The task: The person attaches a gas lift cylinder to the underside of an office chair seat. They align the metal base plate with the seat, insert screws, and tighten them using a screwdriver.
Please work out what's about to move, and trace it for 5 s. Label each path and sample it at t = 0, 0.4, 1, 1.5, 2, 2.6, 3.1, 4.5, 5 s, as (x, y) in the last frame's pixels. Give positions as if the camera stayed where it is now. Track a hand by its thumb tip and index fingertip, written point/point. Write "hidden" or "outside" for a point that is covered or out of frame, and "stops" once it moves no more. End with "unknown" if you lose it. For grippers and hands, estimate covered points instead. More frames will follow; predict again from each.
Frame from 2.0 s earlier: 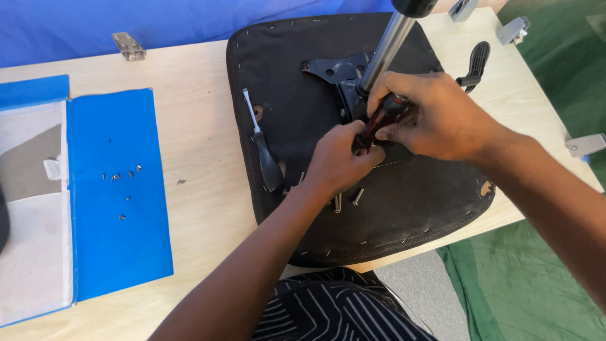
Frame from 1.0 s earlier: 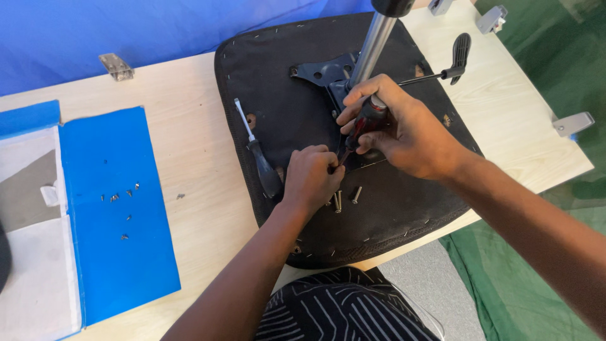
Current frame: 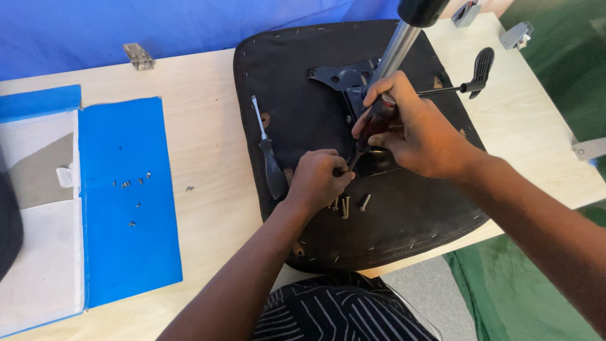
left hand: (352, 177)/(343, 175) (353, 176)/(345, 172) (353, 175)/(344, 171) (357, 177)/(353, 163) (366, 155)/(363, 136) (374, 153)/(365, 131) (341, 187)/(342, 154) (352, 177)/(348, 175) (350, 185)/(350, 173)
right hand: (374, 140)/(371, 104) (370, 143)/(370, 102) (374, 137)/(383, 99) (368, 137)/(382, 100) (355, 137)/(387, 97) (382, 147)/(382, 104) (382, 145)/(385, 113) (365, 147)/(386, 100) (378, 146)/(375, 111)

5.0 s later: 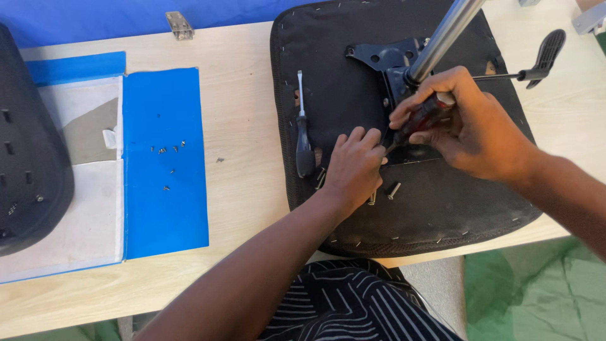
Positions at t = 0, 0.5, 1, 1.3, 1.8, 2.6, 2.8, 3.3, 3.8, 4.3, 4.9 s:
red and black screwdriver: (412, 126) (412, 129) (416, 128) (416, 133) (417, 131) (429, 124) (428, 130) (415, 124) (415, 123) (412, 129) (407, 126)
left hand: (378, 174)/(379, 161) (374, 174)/(381, 159) (370, 169)/(382, 160) (374, 169)/(381, 166) (426, 153)/(414, 116) (437, 134)/(425, 143) (440, 138)/(438, 122) (353, 145)/(353, 112) (370, 150)/(379, 121) (431, 151)/(407, 126) (422, 136)/(411, 136)
right hand: (415, 135)/(417, 96) (412, 136)/(424, 99) (407, 131)/(430, 96) (409, 135)/(431, 104) (407, 138)/(431, 97) (412, 136)/(452, 93) (414, 138)/(452, 98) (413, 134)/(431, 88) (412, 134)/(430, 91) (403, 144)/(424, 101) (399, 143)/(415, 99)

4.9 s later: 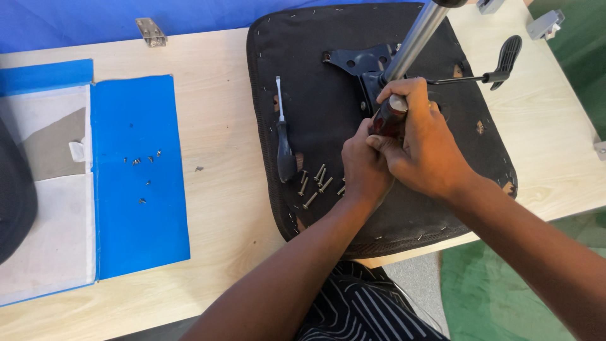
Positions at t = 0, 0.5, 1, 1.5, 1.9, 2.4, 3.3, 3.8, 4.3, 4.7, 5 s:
red and black screwdriver: (383, 124) (388, 131) (394, 136) (412, 154) (416, 157) (379, 161) (314, 136) (317, 136) (320, 142) stops
left hand: (398, 133)/(388, 133) (400, 135)/(392, 133) (398, 141)/(399, 128) (356, 165)/(357, 156) (349, 162)/(357, 159) (323, 107)/(321, 106) (315, 152)/(314, 146) (320, 160)/(322, 148) (323, 194)/(319, 160) (328, 199)/(327, 175) (331, 195)/(332, 175)
right hand: (377, 140)/(389, 97) (378, 139)/(397, 95) (380, 145)/(394, 93) (408, 163)/(436, 131) (409, 168)/(441, 136) (380, 183)/(391, 175) (357, 191)/(346, 177) (359, 188)/(346, 179) (368, 187)/(362, 176) (367, 215)/(369, 187) (345, 225)/(352, 192)

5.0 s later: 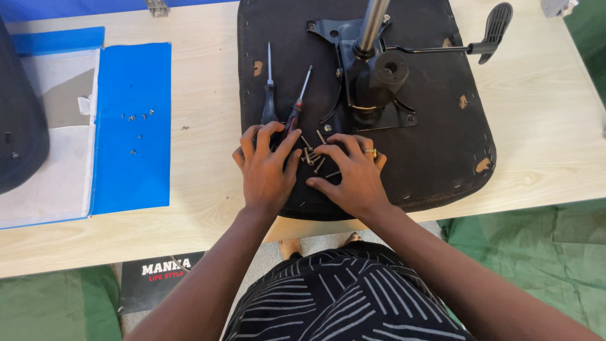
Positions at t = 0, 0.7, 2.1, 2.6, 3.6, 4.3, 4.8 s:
black flathead screwdriver: (270, 91) (270, 91) (278, 80) (286, 76) (313, 69) (313, 69) (293, 74)
short silver screw: hidden (307, 161) (333, 146) (369, 138) (512, 102) (533, 78) (532, 79)
left hand: (297, 153)/(297, 133) (292, 132)/(293, 116) (274, 132)/(281, 120) (303, 116)/(310, 102) (339, 127)/(337, 105) (329, 125)/(327, 102) (293, 99)/(274, 82)
right hand: (311, 184)/(319, 152) (323, 161)/(322, 154) (350, 147)/(351, 136) (362, 139)/(368, 136) (433, 112)/(432, 101) (422, 115)/(422, 107) (420, 116)/(418, 111)

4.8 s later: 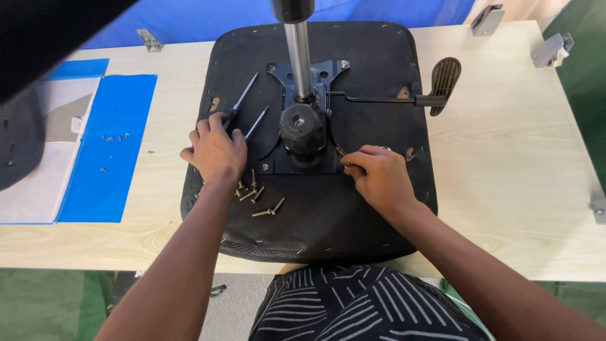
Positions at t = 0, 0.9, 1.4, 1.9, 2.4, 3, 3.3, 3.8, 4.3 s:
black flathead screwdriver: (231, 113) (230, 114) (238, 105) (246, 106) (255, 113) (260, 97) (253, 96) (251, 109) (326, 103)
short silver screw: (346, 166) (359, 168) (359, 168) (359, 168) (359, 168) (359, 168) (359, 168) hidden hidden
black star-shaped chair base: (52, 33) (52, 33) (52, 33) (52, 33) (52, 33) outside outside outside outside
left hand: (237, 135)/(221, 118) (231, 134)/(220, 122) (235, 129)/(224, 112) (244, 130)/(233, 112) (269, 139)/(248, 121) (227, 174)/(229, 155) (234, 153)/(257, 137) (259, 133)/(244, 121) (334, 138)/(334, 129)
right hand: (346, 168)/(345, 162) (367, 154)/(367, 150) (317, 185)/(314, 160) (286, 175)/(289, 98) (233, 161)/(244, 33) (201, 150)/(196, 9) (201, 171)/(161, 15) (289, 122)/(275, 34) (345, 154)/(326, 145)

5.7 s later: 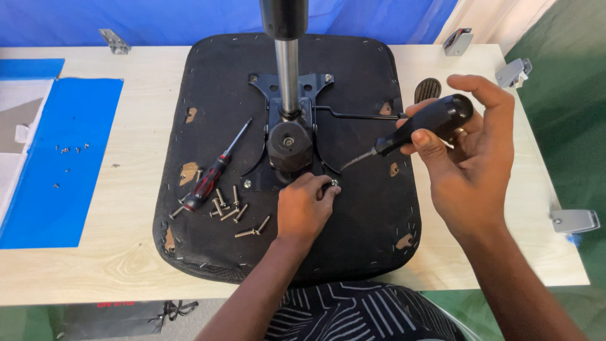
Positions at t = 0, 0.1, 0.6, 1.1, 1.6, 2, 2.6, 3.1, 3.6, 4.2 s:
black flathead screwdriver: (402, 135) (401, 137) (381, 148) (382, 148) (378, 144) (374, 149) (375, 150) (378, 146) (379, 147) (377, 143)
left hand: (338, 188)/(330, 181) (336, 187)/(329, 180) (336, 183)/(333, 179) (336, 182)/(332, 177) (334, 183)/(331, 178) (332, 184)/(331, 178) (332, 182)/(332, 177) (332, 183)/(334, 179) (331, 177)/(329, 172) (333, 182)/(334, 176)
right hand: (412, 131)/(454, 82) (409, 133)/(447, 87) (379, 152)/(404, 110) (376, 151)/(410, 112) (380, 139)/(403, 89) (376, 153)/(391, 106) (376, 156)/(390, 108) (379, 151)/(398, 100) (376, 150)/(403, 99) (379, 151)/(391, 100)

